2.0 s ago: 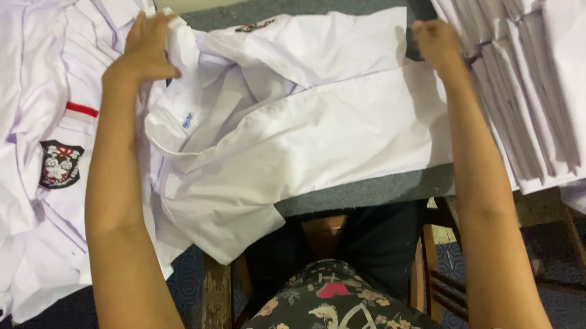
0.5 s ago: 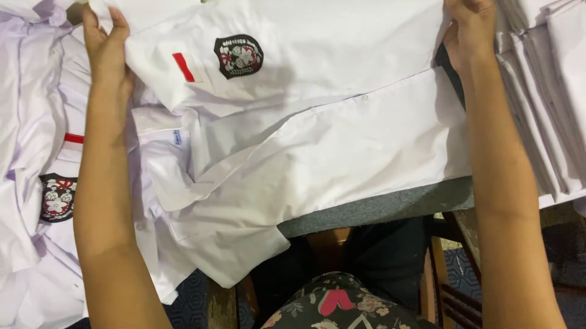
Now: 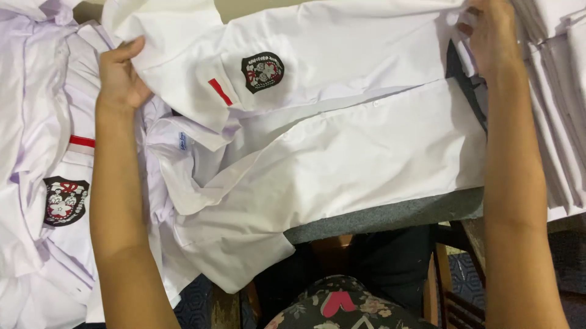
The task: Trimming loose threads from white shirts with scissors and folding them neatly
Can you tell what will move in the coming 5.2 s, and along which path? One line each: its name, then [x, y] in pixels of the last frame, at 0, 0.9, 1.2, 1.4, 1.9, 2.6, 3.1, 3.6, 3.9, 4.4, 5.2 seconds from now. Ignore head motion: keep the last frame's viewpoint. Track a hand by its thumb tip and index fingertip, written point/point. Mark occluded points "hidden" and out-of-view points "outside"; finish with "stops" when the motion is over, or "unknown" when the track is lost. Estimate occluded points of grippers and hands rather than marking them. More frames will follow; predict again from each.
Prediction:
left hand: [146, 44]/[158, 28] [157, 4]/outside [180, 80]/[176, 87] [173, 129]/[177, 114] [112, 139]/[141, 125] [171, 162]/[163, 160] [157, 143]/[159, 141] [182, 125]/[158, 129] [161, 110]/[175, 112] [130, 143]/[150, 129] [268, 179]/[270, 153]
right hand: [472, 3]/[477, 8] outside [413, 54]/[409, 45] [403, 97]/[394, 81] [416, 81]/[416, 76] [442, 55]/[441, 53] [408, 94]/[412, 87] [437, 71]/[435, 50] [452, 42]/[453, 37] [454, 66]/[453, 62] [353, 178]/[349, 150]

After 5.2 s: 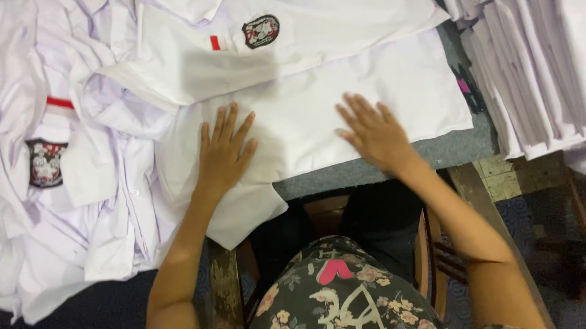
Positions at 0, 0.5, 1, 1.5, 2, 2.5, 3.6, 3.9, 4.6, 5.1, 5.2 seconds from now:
white short-sleeved shirt with badge: [293, 80] [297, 82] [298, 82] [299, 81] [298, 83] [287, 86] [283, 87] [283, 89] [280, 91] [284, 90] [284, 90]
left hand: [255, 142]/[254, 116] [265, 141]/[264, 114] [317, 156]/[319, 125] [321, 160]/[319, 126] [321, 162]/[320, 128] [275, 175]/[285, 154] [206, 154]/[194, 130] [207, 154]/[190, 131] [208, 157]/[198, 132] [253, 187]/[258, 162] [271, 211]/[279, 190]
right hand: [340, 137]/[335, 110] [451, 109]/[449, 85] [419, 85]/[441, 57] [441, 137]/[460, 107] [359, 109]/[354, 84] [400, 89]/[392, 61] [370, 131]/[377, 106] [347, 145]/[344, 134] [354, 164]/[362, 176] [347, 164]/[347, 170] [344, 161]/[340, 155]

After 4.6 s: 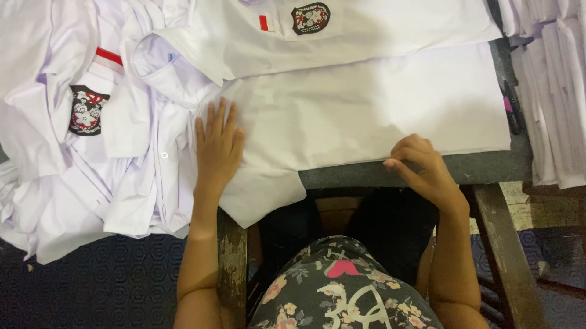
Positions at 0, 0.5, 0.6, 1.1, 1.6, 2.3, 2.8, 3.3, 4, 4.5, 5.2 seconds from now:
white short-sleeved shirt with badge: [327, 75] [331, 74] [331, 74] [328, 74] [334, 80] [337, 84] [335, 82] [335, 84] [330, 87] [332, 86] [339, 82]
left hand: [241, 131]/[235, 105] [281, 167]/[289, 144] [297, 193]/[307, 174] [207, 176]/[203, 187] [219, 203]/[217, 196] [208, 78]/[208, 83] [185, 86]/[161, 79] [265, 34]/[259, 0] outside [275, 8]/outside [328, 42]/[331, 17]
right hand: [388, 160]/[394, 174] [382, 159]/[380, 165] [379, 156]/[376, 148] [506, 139]/[517, 137] [521, 142]/[534, 145] [478, 81]/[459, 55] [467, 56]/[462, 55] [337, 29]/[330, 20] outside [409, 8]/outside [403, 54]/[398, 31]

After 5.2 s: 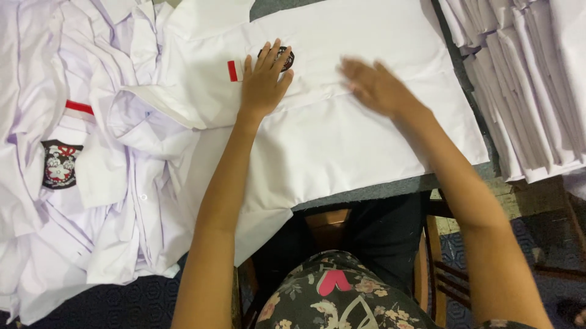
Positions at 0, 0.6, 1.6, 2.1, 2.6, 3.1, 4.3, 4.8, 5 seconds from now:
left hand: [289, 71]/[289, 48] [257, 60]/[238, 41] [197, 71]/[179, 57] [216, 76]/[203, 55] stops
right hand: [360, 75]/[353, 54] [373, 79]/[373, 52] [227, 96]/[217, 80] [330, 25]/[327, 10] [320, 133]/[310, 109] [403, 114]/[405, 88] [476, 136]/[494, 133] [406, 181]/[412, 148] [461, 170]/[479, 143]

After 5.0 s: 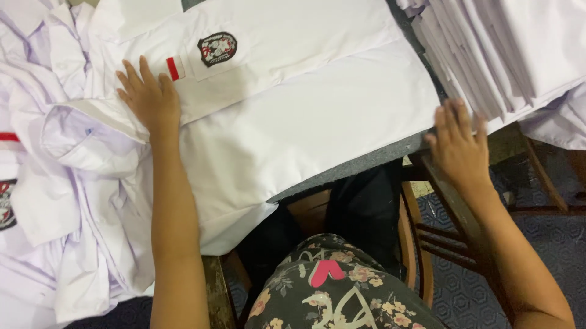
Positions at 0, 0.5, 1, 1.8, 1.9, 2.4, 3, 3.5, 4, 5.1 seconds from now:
white short-sleeved shirt with badge: [255, 99] [247, 104] [238, 104] [251, 98] [254, 97] [247, 99] stops
left hand: [162, 76]/[141, 57] [231, 167]/[229, 142] [178, 215]/[160, 192] [157, 140]/[141, 126] [151, 137]/[136, 126] [149, 133]/[132, 129] [146, 136]/[142, 141] [143, 135]/[142, 135] [145, 132]/[143, 133] [137, 135]/[124, 136]
right hand: [423, 135]/[436, 105] [276, 160]/[264, 150] [317, 142]/[306, 124] [157, 139]/[158, 121] [153, 124]/[158, 118] [147, 122]/[151, 123] [157, 133]/[158, 123] [158, 130]/[154, 126] [152, 136]/[156, 128] [159, 137]/[163, 128]

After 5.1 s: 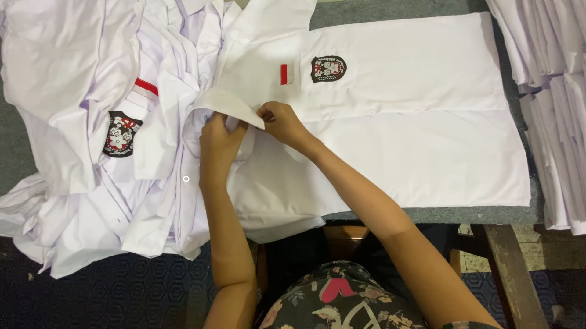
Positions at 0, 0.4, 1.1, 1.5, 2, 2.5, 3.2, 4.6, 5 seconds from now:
left hand: [251, 118]/[236, 115] [245, 124]/[240, 130] [247, 117]/[240, 128] [253, 123]/[241, 133] [249, 118]/[242, 131] [246, 119]/[239, 132] [250, 120]/[246, 124] [248, 118]/[241, 119] [247, 117]/[236, 109]
right hand: [253, 125]/[258, 118] [256, 122]/[252, 116] [260, 115]/[255, 114] [256, 128]/[257, 122] [257, 122]/[250, 119] [249, 123]/[250, 118] [250, 127]/[256, 116] [251, 124]/[255, 118] [256, 124]/[256, 118]

